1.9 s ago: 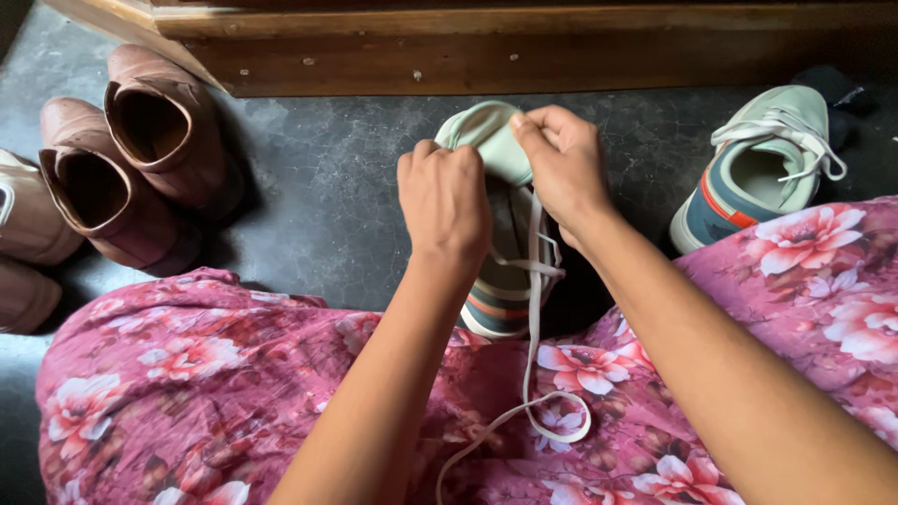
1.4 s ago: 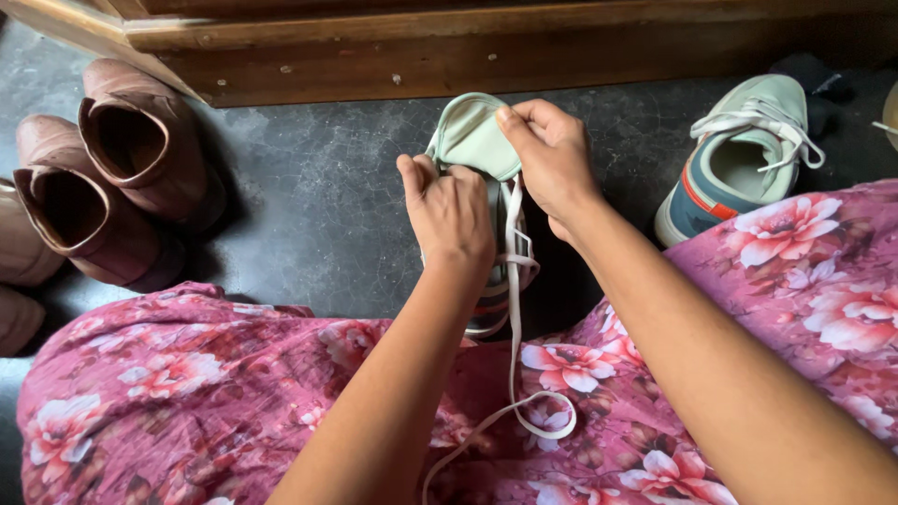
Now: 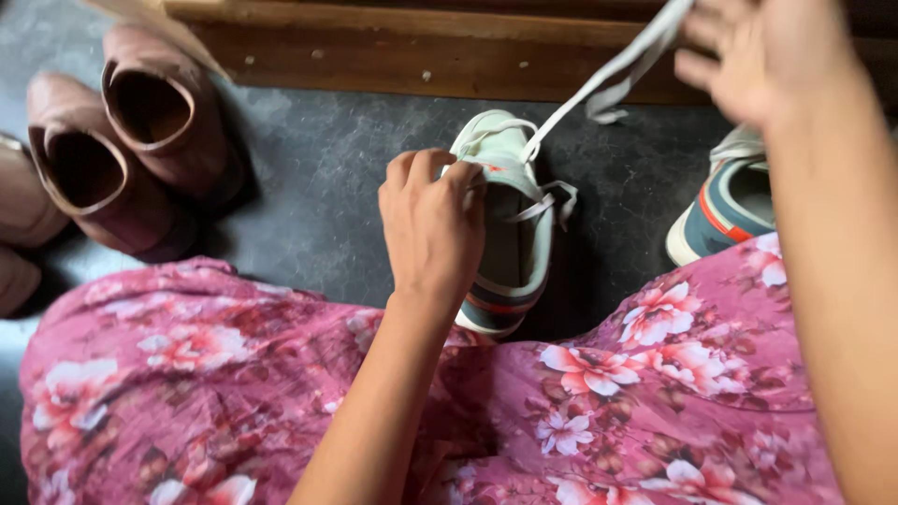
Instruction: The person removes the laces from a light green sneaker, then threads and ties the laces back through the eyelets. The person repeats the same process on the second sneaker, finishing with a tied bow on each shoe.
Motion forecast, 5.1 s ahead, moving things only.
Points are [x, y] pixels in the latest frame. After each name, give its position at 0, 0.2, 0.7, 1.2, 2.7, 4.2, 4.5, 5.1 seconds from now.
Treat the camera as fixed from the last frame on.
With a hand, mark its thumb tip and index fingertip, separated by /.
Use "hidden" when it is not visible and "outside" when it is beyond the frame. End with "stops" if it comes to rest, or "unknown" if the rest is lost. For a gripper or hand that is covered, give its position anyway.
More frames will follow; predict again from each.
light green sneaker: [500, 224] [516, 218] [499, 225] [499, 223] [520, 227] [527, 226] [530, 227] [537, 229]
white shoelace: [596, 81] [615, 118] [510, 200] [581, 235] [596, 156] [583, 168] [632, 190] [690, 157]
left hand: [477, 183]/[479, 165] [499, 194]/[500, 150] [484, 190]/[469, 150] [486, 145]/[498, 117] [471, 215]/[458, 208] [503, 242]/[512, 219] [502, 241]/[514, 220] [507, 240]/[519, 223]
right hand: outside [672, 44]/[712, 6] [524, 212]/[518, 176] [609, 257]/[599, 262] [559, 205]/[551, 181] [586, 196]/[570, 215] [733, 167]/[735, 204] outside

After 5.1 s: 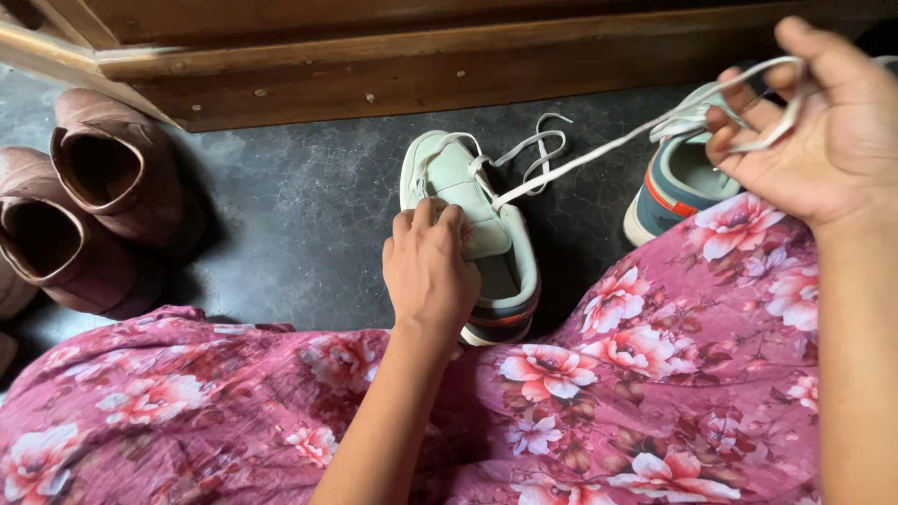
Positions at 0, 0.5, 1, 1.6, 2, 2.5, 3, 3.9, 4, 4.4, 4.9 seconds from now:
light green sneaker: [481, 236] [474, 236] [472, 233] [478, 241] [465, 241] [462, 239] [457, 237] [459, 243] stops
white shoelace: [603, 150] [618, 179] [561, 224] [502, 213] [463, 158] [471, 165] [476, 195] [474, 187] [474, 203] [465, 193] [475, 205]
left hand: [453, 250]/[463, 232] [445, 256]/[446, 215] [448, 262]/[444, 213] [456, 270]/[469, 226] [442, 270]/[457, 227] [452, 269]/[453, 233] [470, 243]/[454, 213] [446, 225]/[418, 193] [448, 225]/[418, 193] stops
right hand: [802, 34]/[798, 83] [826, 17]/[794, 64] [625, 197]/[644, 192] [509, 124]/[506, 142] [449, 166]/[477, 172] [506, 144]/[513, 149] [475, 157]/[480, 132] [462, 148]/[481, 147] [462, 168]/[477, 163] [455, 150]/[462, 165] [474, 182]/[497, 186]

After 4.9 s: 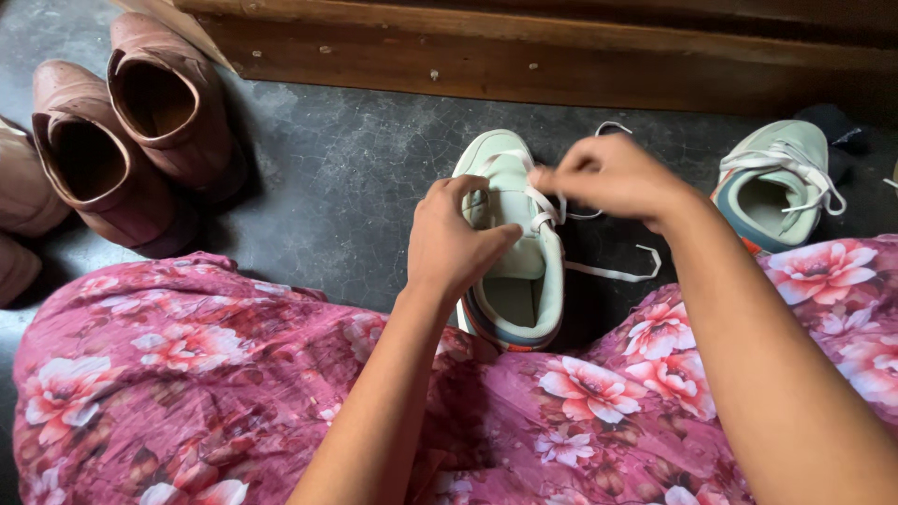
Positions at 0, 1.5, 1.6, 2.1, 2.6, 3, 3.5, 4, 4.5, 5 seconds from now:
white shoelace: [544, 208] [530, 260] [538, 229] [546, 239] [543, 233] [545, 230] [556, 233] [555, 241] [552, 239] [548, 238]
left hand: [512, 228]/[479, 184] [500, 220]/[463, 195] [502, 220]/[465, 195] [516, 221]/[493, 183] [504, 225]/[497, 217] [508, 242]/[502, 226] [525, 196]/[518, 185] [528, 203]/[507, 171] [521, 203]/[515, 182] [514, 215]/[505, 188]
right hand: [539, 182]/[559, 190] [523, 180]/[528, 181] [522, 168]/[520, 172] [549, 147]/[550, 158] [543, 171]/[540, 180] [547, 162]/[543, 173] [548, 159]/[543, 173] [540, 163]/[536, 175] [542, 159]/[538, 172] [528, 187]/[535, 170]

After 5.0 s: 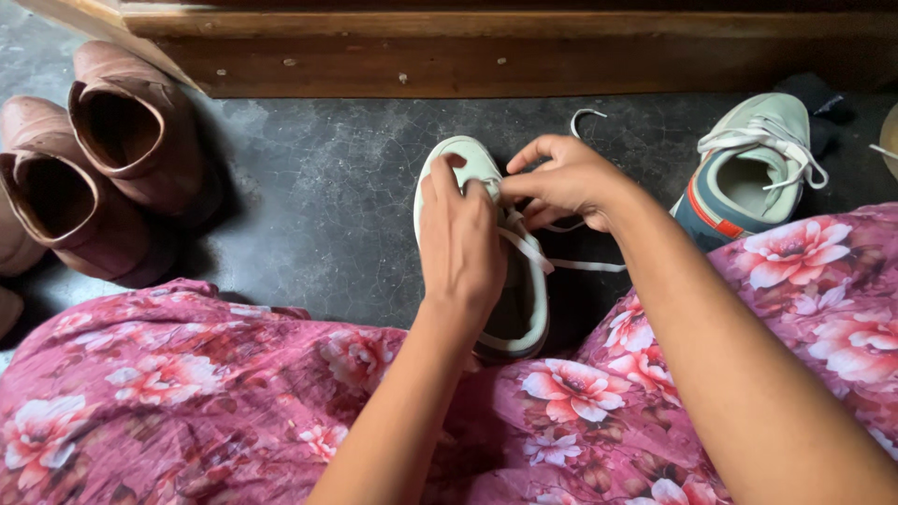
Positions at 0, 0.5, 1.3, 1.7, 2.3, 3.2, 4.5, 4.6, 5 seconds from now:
light green sneaker: [505, 250] [495, 250] [483, 248] [484, 258] stops
white shoelace: [525, 241] [519, 247] [514, 267] [506, 260] [333, 191] [453, 235] [574, 241] [549, 246] [518, 234]
left hand: [490, 220]/[478, 193] [470, 242]/[467, 206] [496, 295]/[497, 278] [457, 262]/[452, 222] outside [308, 247]/[294, 233] [333, 272]/[310, 227] [367, 255]/[349, 211] [416, 205]/[416, 192]
right hand: [504, 189]/[512, 171] [496, 205]/[508, 190] [504, 211]/[509, 202] [504, 210]/[512, 211] [474, 250]/[471, 193] [644, 214]/[629, 232] [693, 119]/[695, 127] [609, 166]/[631, 166] [533, 209]/[545, 202]

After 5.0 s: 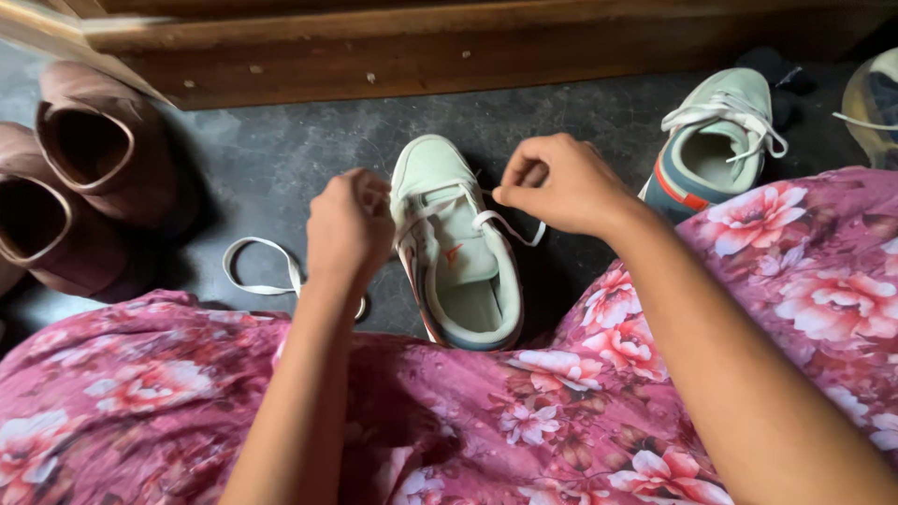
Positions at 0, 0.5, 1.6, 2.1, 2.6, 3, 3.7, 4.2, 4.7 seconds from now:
white shoelace: [484, 219] [282, 272] [291, 279] [289, 281] [297, 280] [294, 280] [292, 276] [290, 280] [288, 286]
left hand: [386, 199]/[385, 187] [421, 208]/[391, 204] [446, 254]/[391, 193] [441, 253]/[393, 196] [445, 254]/[397, 193] [444, 201]/[419, 186] [414, 237]/[411, 233] stops
right hand: [499, 195]/[511, 187] [414, 189]/[427, 180] [414, 180]/[426, 176] [424, 151]/[420, 161] [471, 177]/[469, 171] [464, 182]/[477, 172] [460, 193]/[471, 186] [446, 195]/[433, 183] [421, 202]/[410, 189]

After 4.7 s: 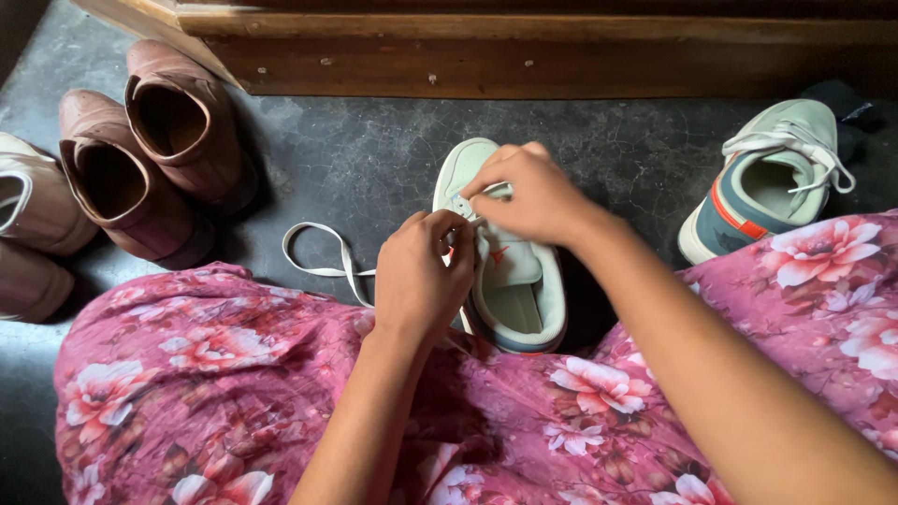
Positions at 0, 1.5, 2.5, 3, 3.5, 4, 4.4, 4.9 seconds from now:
light green sneaker: [502, 250] [517, 242] [507, 239] [510, 234] [509, 235] [519, 235] [521, 234] [500, 241]
white shoelace: [345, 268] [652, 130] [363, 267] [538, 220] [555, 234] [585, 197] [597, 220] [483, 265]
left hand: [469, 234]/[465, 228] [491, 227]/[480, 224] [493, 280]/[498, 233] [497, 232]/[494, 219] [493, 241]/[498, 226] [517, 266]/[522, 223] [518, 268]/[517, 211] [489, 274]/[450, 262]
right hand: [478, 198]/[468, 184] outside [522, 225]/[539, 199] [547, 255]/[567, 256] [570, 214]/[578, 233] [694, 84]/[651, 117] [739, 76]/[695, 100] [497, 245]/[492, 225]

